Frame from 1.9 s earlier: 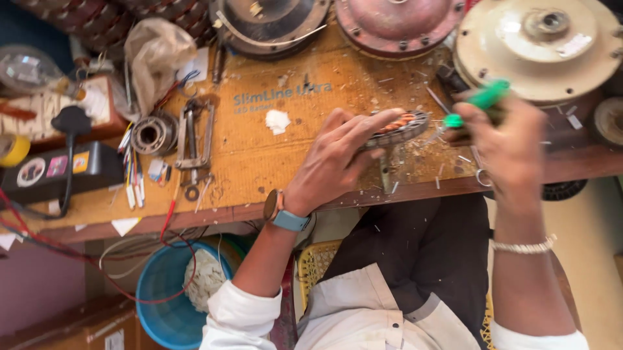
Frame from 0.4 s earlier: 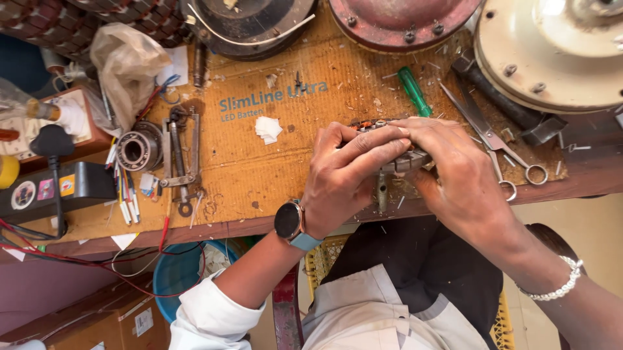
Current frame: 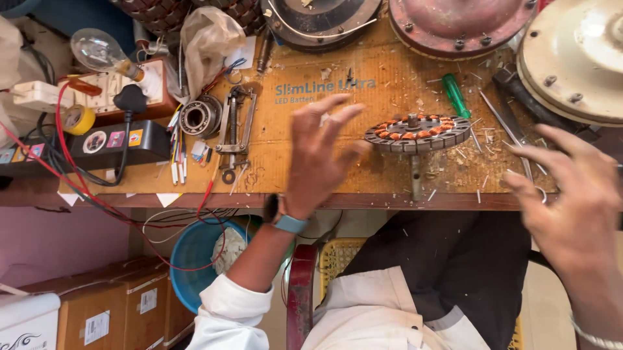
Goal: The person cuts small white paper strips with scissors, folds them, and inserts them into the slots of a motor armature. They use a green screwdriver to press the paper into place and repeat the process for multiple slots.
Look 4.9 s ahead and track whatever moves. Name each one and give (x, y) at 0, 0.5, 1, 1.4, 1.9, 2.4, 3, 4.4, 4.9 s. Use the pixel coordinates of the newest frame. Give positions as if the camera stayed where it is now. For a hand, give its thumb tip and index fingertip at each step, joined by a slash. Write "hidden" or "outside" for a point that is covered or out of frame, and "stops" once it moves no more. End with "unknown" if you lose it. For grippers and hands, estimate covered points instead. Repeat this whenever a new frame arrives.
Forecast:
metal scissors: (517, 142) (516, 148) (550, 177) (527, 263) (431, 267) (429, 269) (452, 266) (422, 272) (542, 215)
small white paper strip: hidden (331, 161) (361, 215) (381, 221) (427, 228) (420, 229) (407, 217) (418, 234) (410, 232)
left hand: (372, 146)/(359, 106) (336, 194)/(327, 164) (354, 211)/(359, 209) (375, 221)/(377, 209) (423, 222)/(424, 218) (417, 222)/(418, 221) (398, 215)/(401, 212) (415, 227)/(418, 227) (401, 229)/(404, 226)
right hand: (509, 178)/(523, 149) (532, 202)/(544, 196) (563, 231)/(591, 195) (468, 281)/(465, 254) (425, 326)/(408, 280) (426, 326)/(412, 292) (429, 323)/(418, 286) (408, 324)/(404, 300) (505, 272)/(504, 239)

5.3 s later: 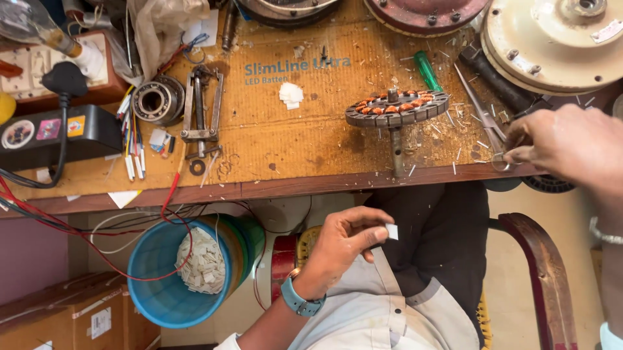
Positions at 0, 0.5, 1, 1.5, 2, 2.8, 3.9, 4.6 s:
metal scissors: (488, 122) (500, 113) stops
small white paper strip: (391, 231) (394, 212) (409, 214) (406, 204) (425, 210) (426, 214) (404, 214) (397, 220)
left hand: (384, 230)/(389, 221) (389, 216)/(387, 213) (402, 215)/(403, 212) (401, 203)/(397, 202) (426, 211)/(428, 202) (426, 219)/(421, 210) (404, 220)/(402, 215) (407, 232)/(399, 223)
right hand: (499, 162)/(509, 148) (402, 219)/(403, 203) (420, 228)/(422, 216) (412, 207)/(412, 193) (426, 218)/(433, 206) (424, 217)/(436, 211) (409, 218)/(409, 206) (397, 223)/(396, 213)

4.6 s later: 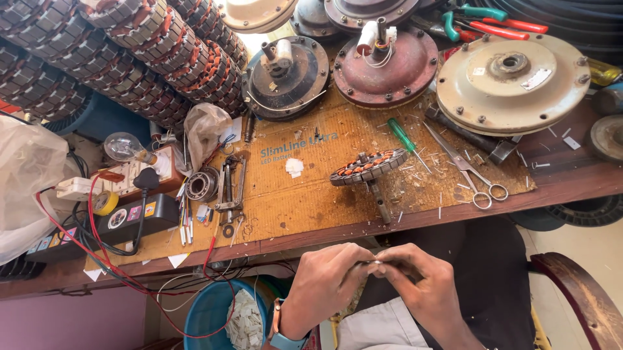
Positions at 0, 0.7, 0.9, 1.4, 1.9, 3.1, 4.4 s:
small white paper strip: (376, 262) (387, 301) (383, 298) (401, 284) (463, 270) (393, 170) (371, 182)
left hand: (376, 268)/(368, 260) (386, 309)/(384, 285) (382, 304)/(377, 283) (390, 291)/(389, 258) (367, 225)/(356, 170) (376, 185)/(376, 151) (373, 192)/(373, 160)
right hand: (384, 267)/(382, 258) (395, 297)/(395, 296) (393, 293)/(392, 294) (414, 278)/(408, 280) (469, 276)/(463, 266) (398, 170)/(399, 164) (384, 185)/(377, 176)

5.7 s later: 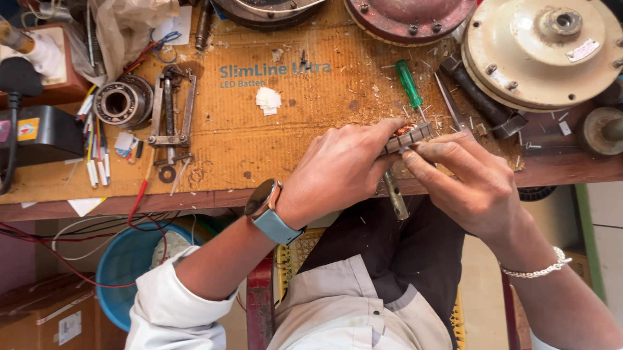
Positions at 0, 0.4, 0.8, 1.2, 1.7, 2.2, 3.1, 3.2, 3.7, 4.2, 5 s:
copper-wound motor armature with shaft: (389, 144) (397, 141) (406, 138) (409, 138) (410, 138) (397, 145) (415, 143) (414, 141) (407, 139) (407, 137) (412, 140)
small white paper strip: (404, 150) (413, 147) (421, 144) (420, 146) (420, 145) (415, 153) (424, 153) (424, 151) stops
left hand: (388, 159)/(398, 120) (400, 155)/(397, 134) (407, 154)/(393, 139) (410, 154)/(394, 143) (408, 152)/(394, 141) (408, 161)/(414, 127) (406, 161)/(416, 129) (406, 160)/(412, 130) (404, 157)/(405, 131) (408, 156)/(404, 130) (410, 158)/(392, 142)
right hand: (423, 173)/(410, 153) (425, 147)/(425, 141) (431, 147)/(434, 140) (432, 149)/(431, 145) (435, 153)/(434, 148) (427, 158)/(429, 152) (432, 164)/(436, 155) (433, 163)/(434, 154) (426, 152)/(434, 148) (431, 151)/(431, 141) (433, 155)/(435, 148)

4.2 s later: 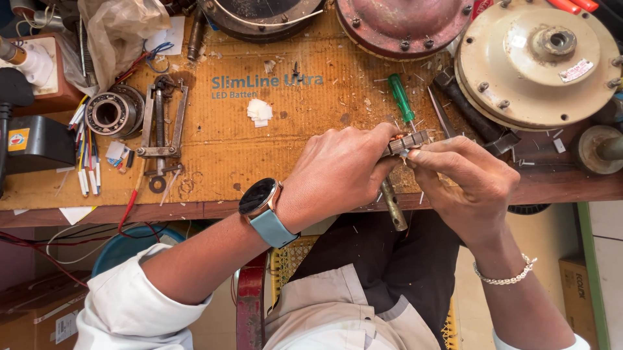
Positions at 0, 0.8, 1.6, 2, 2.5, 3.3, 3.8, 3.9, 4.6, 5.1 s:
copper-wound motor armature with shaft: (392, 147) (397, 150) (397, 149) (400, 151) (400, 151) (393, 148) (385, 156) (386, 156) (373, 176) (378, 160)
left hand: (394, 165)/(391, 139) (396, 167)/(379, 151) (396, 168)/(381, 152) (398, 169)/(382, 155) (399, 170)/(381, 155) (392, 165)/(389, 144) (381, 176)/(390, 146) (379, 176)/(391, 145) (362, 189)/(386, 156) (375, 189)/(381, 133)
right hand: (416, 160)/(415, 151) (418, 164)/(419, 157) (421, 162)/(422, 155) (419, 166)/(420, 160) (422, 168)/(421, 160) (414, 168)/(410, 157) (403, 178)/(397, 167) (401, 177)/(397, 167) (383, 190)/(412, 171) (382, 173)/(398, 136)

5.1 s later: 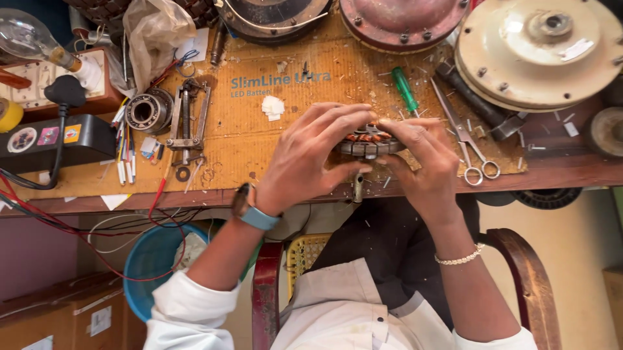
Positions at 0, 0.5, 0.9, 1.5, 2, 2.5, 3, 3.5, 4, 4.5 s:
left hand: (366, 170)/(366, 115) (368, 162)/(359, 131) (367, 164)/(356, 130) (361, 163)/(358, 134) (364, 160)/(357, 136) (375, 161)/(364, 127) (368, 156)/(372, 135) (366, 161)/(369, 136) (370, 159)/(364, 141) (370, 158)/(370, 138)
right hand: (375, 156)/(386, 120) (367, 153)/(381, 131) (369, 154)/(377, 135) (371, 151)/(384, 141) (373, 157)/(384, 141) (397, 152)/(390, 120) (391, 146)/(381, 122) (389, 160)/(383, 129) (374, 158)/(382, 137) (376, 158)/(385, 137)

